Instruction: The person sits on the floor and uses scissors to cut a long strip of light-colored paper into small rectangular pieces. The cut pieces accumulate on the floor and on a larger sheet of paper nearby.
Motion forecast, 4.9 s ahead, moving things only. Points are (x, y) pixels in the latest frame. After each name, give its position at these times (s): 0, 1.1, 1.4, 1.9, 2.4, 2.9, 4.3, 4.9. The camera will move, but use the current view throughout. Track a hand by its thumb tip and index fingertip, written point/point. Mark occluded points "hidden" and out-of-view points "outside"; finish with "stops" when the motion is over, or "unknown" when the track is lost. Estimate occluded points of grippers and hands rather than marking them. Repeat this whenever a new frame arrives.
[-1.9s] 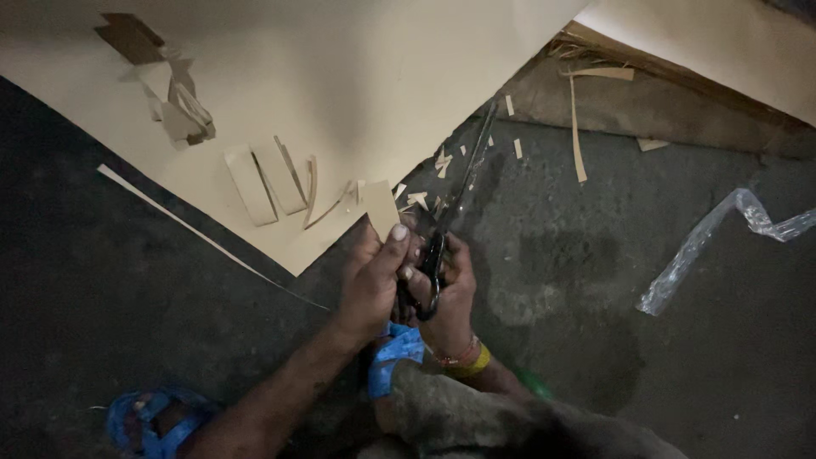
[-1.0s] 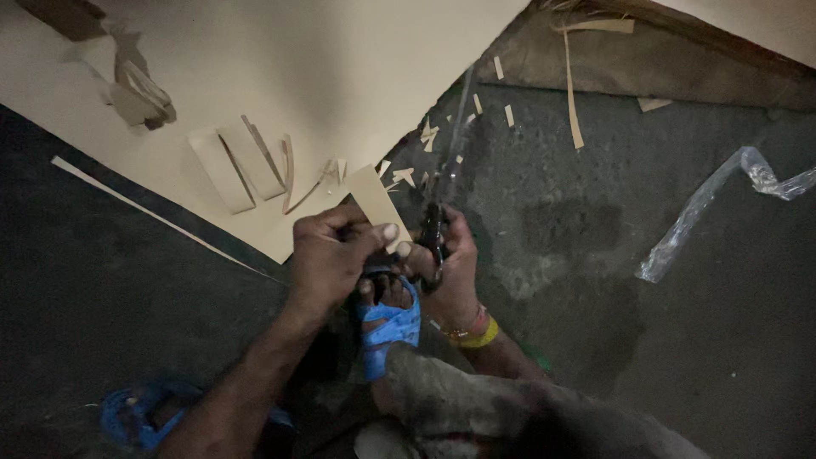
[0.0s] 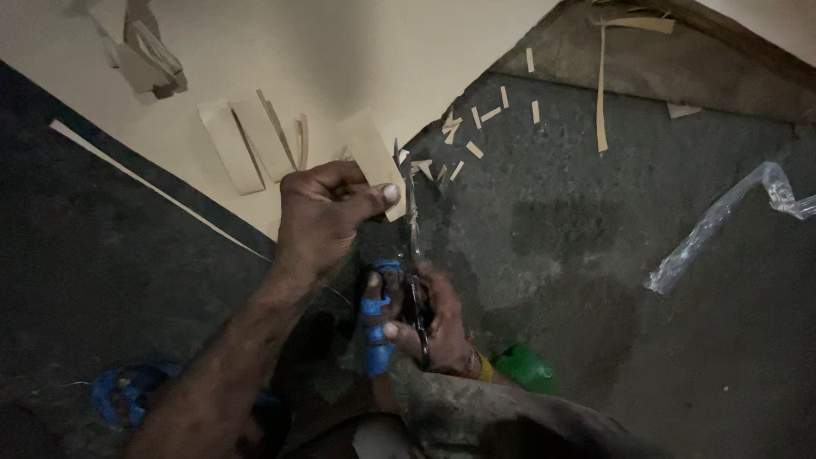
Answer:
large black-handled scissors: (413, 242) (422, 226) (412, 235) (409, 233) (461, 194) (427, 216) (415, 247) (415, 246)
folded tan paper strip: (374, 166) (384, 190) (361, 175) (372, 183) (400, 210) (392, 199) (379, 177) (387, 187)
left hand: (391, 192)/(376, 205) (401, 205)/(393, 206) (383, 195)/(374, 203) (392, 206)/(386, 205) (420, 247)/(416, 228) (401, 228)/(391, 231) (393, 200)/(374, 220) (400, 209)/(388, 220)
right hand: (387, 324)/(399, 266) (393, 302)/(410, 253) (397, 317)/(410, 246) (387, 309)/(401, 261) (431, 248)/(432, 218) (434, 265)/(411, 266) (388, 328)/(399, 282) (388, 316)/(401, 278)

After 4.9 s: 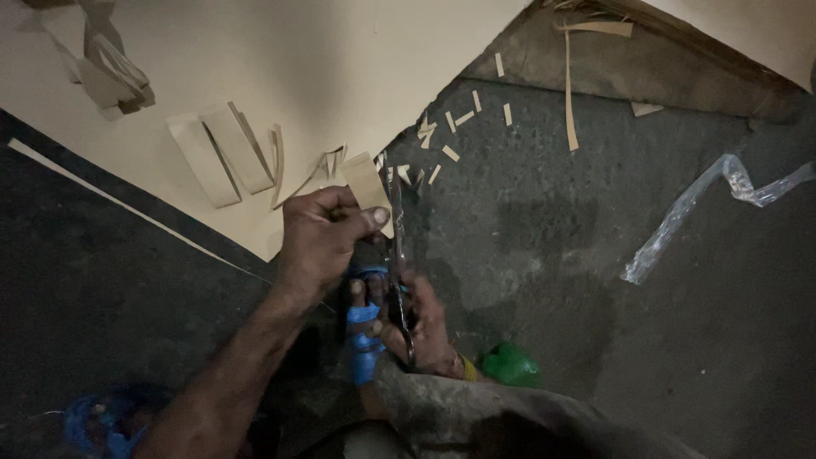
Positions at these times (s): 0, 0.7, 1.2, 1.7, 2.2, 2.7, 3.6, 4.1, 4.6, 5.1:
large black-handled scissors: (398, 249) (456, 156) (477, 156) (481, 159) (477, 160) (479, 163) (480, 183) (460, 165) (468, 169) (431, 226)
folded tan paper strip: (369, 191) (406, 252) (415, 250) (415, 224) (416, 226) (413, 223) (416, 240) (412, 235) (412, 231) (369, 194)
left hand: (382, 213)/(371, 224) (399, 278)/(398, 257) (386, 273)/(406, 268) (395, 240)/(394, 232) (395, 237)/(392, 230) (406, 257)/(379, 220) (405, 246)/(377, 247) (399, 249)/(374, 248) (403, 241)/(382, 222) (367, 196)/(372, 195)
right hand: (374, 320)/(385, 281) (421, 224)/(448, 173) (431, 221)/(461, 176) (435, 219)/(460, 180) (436, 222)/(451, 184) (430, 222)/(458, 180) (428, 243)/(461, 199) (420, 240)/(442, 195) (425, 237)/(449, 193) (416, 298)/(430, 239)

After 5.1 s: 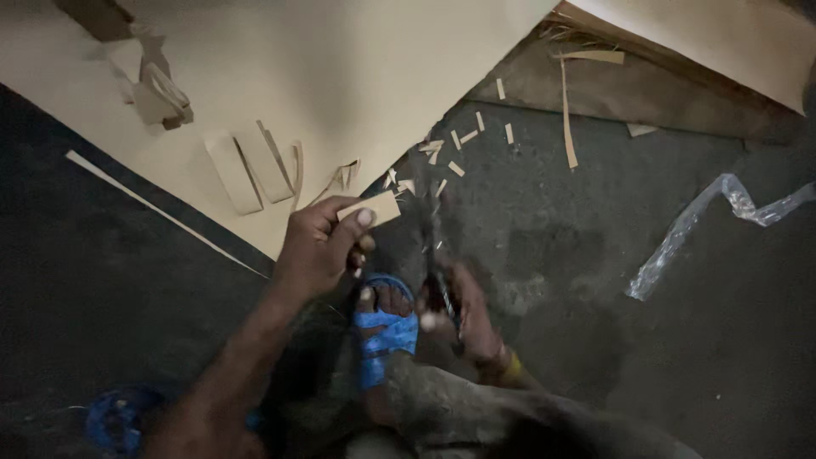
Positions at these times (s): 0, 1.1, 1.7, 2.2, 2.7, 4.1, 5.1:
large black-handled scissors: (431, 242) (408, 263) (406, 263) (462, 177) (520, 195) (436, 201) (440, 202)
folded tan paper strip: (371, 212) (378, 230) (384, 235) (394, 237) (403, 239) (408, 270) (371, 234)
left hand: (369, 213)/(374, 213) (382, 231)/(389, 232) (387, 235)/(393, 238) (390, 241)/(405, 225) (377, 236)/(397, 234) (384, 253)/(398, 233) (382, 280)/(385, 273)
right hand: (417, 312)/(430, 255) (392, 341)/(407, 291) (389, 333)/(411, 300) (421, 243)/(450, 199) (449, 242)/(495, 201) (414, 262)/(420, 232) (413, 257)/(424, 229)

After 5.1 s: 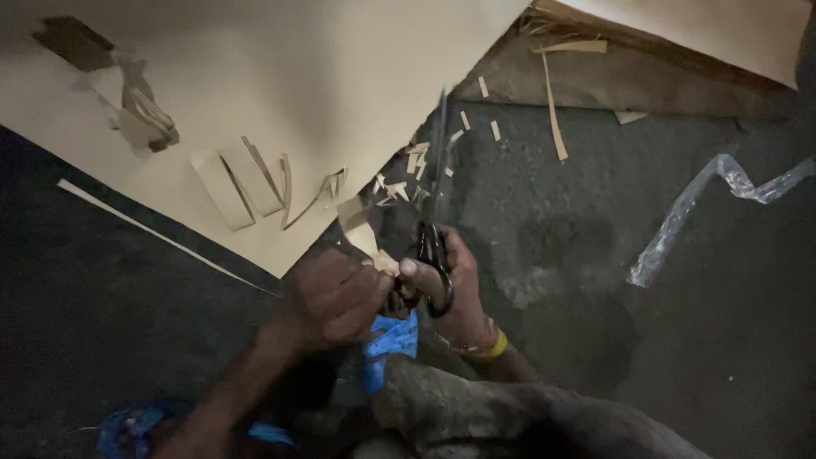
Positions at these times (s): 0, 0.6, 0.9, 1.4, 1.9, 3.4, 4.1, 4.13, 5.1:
large black-handled scissors: (433, 207) (445, 203) (448, 194) (393, 259) (385, 253) (384, 236) (375, 254) (374, 256) (371, 262)
folded tan paper strip: (367, 242) (384, 233) (381, 223) (307, 189) (308, 191) (321, 163) (362, 164) (362, 165) (352, 163)
left hand: (380, 287)/(383, 281) (386, 292)/(392, 261) (390, 267)/(390, 239) (348, 213)/(339, 189) (356, 221)/(345, 196) (364, 222)/(346, 175) (341, 219)/(339, 207) (341, 220)/(338, 208) (336, 222)/(333, 212)
right hand: (410, 263)/(420, 233) (410, 264)/(425, 232) (412, 263)/(435, 223) (391, 347)/(396, 277) (373, 346)/(383, 275) (370, 322)/(387, 269) (376, 346)/(373, 274) (375, 346)/(373, 274) (377, 346)/(372, 280)

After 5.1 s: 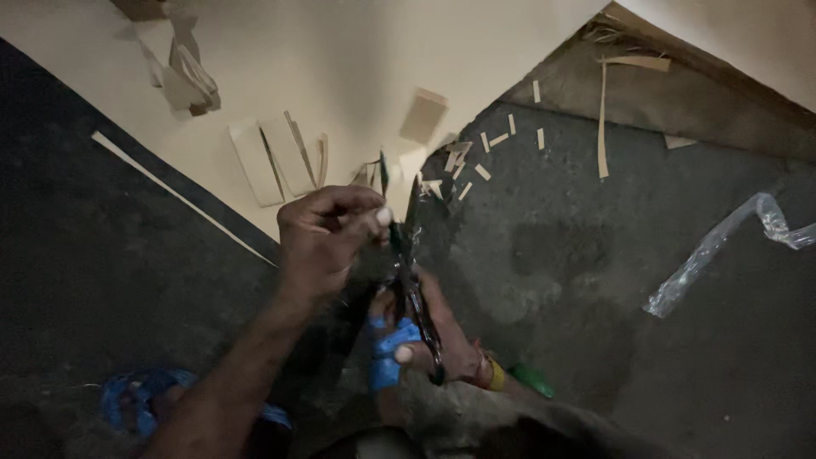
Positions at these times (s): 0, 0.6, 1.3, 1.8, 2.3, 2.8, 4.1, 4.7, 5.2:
large black-handled scissors: (404, 258) (471, 182) (426, 199) (437, 187) (516, 182) (512, 199) (485, 216) (474, 217) (426, 255)
folded tan paper strip: (409, 156) (441, 198) (169, 49) stops
folded tan paper strip: (256, 163) (256, 163) (256, 163) (237, 205) (455, 303) (441, 263) (432, 235) (431, 223) (418, 181)
left hand: (379, 213)/(376, 201) (405, 242)/(403, 234) (264, 179)/(207, 138) (224, 172)/(177, 125) (387, 294)/(426, 291) (428, 264)/(433, 269) (415, 259)/(423, 236) (414, 237)/(410, 235) (412, 204)/(400, 213)
right hand: (399, 346)/(400, 275) (424, 242)/(448, 204) (391, 258)/(420, 219) (401, 251)/(434, 208) (439, 238)/(495, 185) (446, 232)/(512, 200) (439, 268)/(455, 232) (434, 276)/(452, 238) (399, 344)/(416, 289)

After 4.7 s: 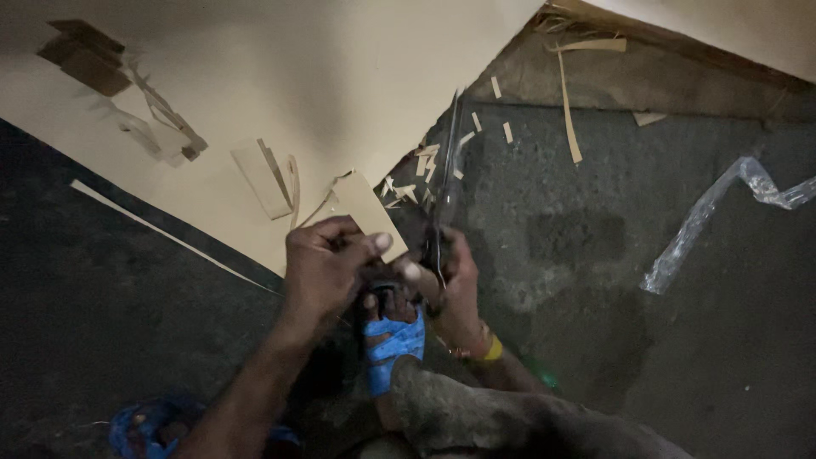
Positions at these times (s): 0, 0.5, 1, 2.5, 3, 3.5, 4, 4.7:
large black-handled scissors: (441, 214) (402, 258) (404, 262) (421, 226) (410, 254) (394, 265) stops
folded tan paper strip: (370, 215) (358, 183) (365, 194) (393, 259) (346, 186) (347, 186) (353, 197) (362, 205)
left hand: (382, 241)/(379, 239) (375, 209)/(366, 220) (381, 216)/(373, 223) (393, 290)/(400, 256) (359, 212)/(352, 214) (361, 211)/(357, 211) (366, 214)/(362, 220) (374, 225)/(371, 226)
right hand: (410, 275)/(425, 238) (386, 345)/(399, 293) (383, 342)/(399, 288) (419, 271)/(406, 255) (406, 325)/(401, 288) (381, 349)/(386, 292) (383, 340)/(392, 299) (383, 330)/(394, 300)

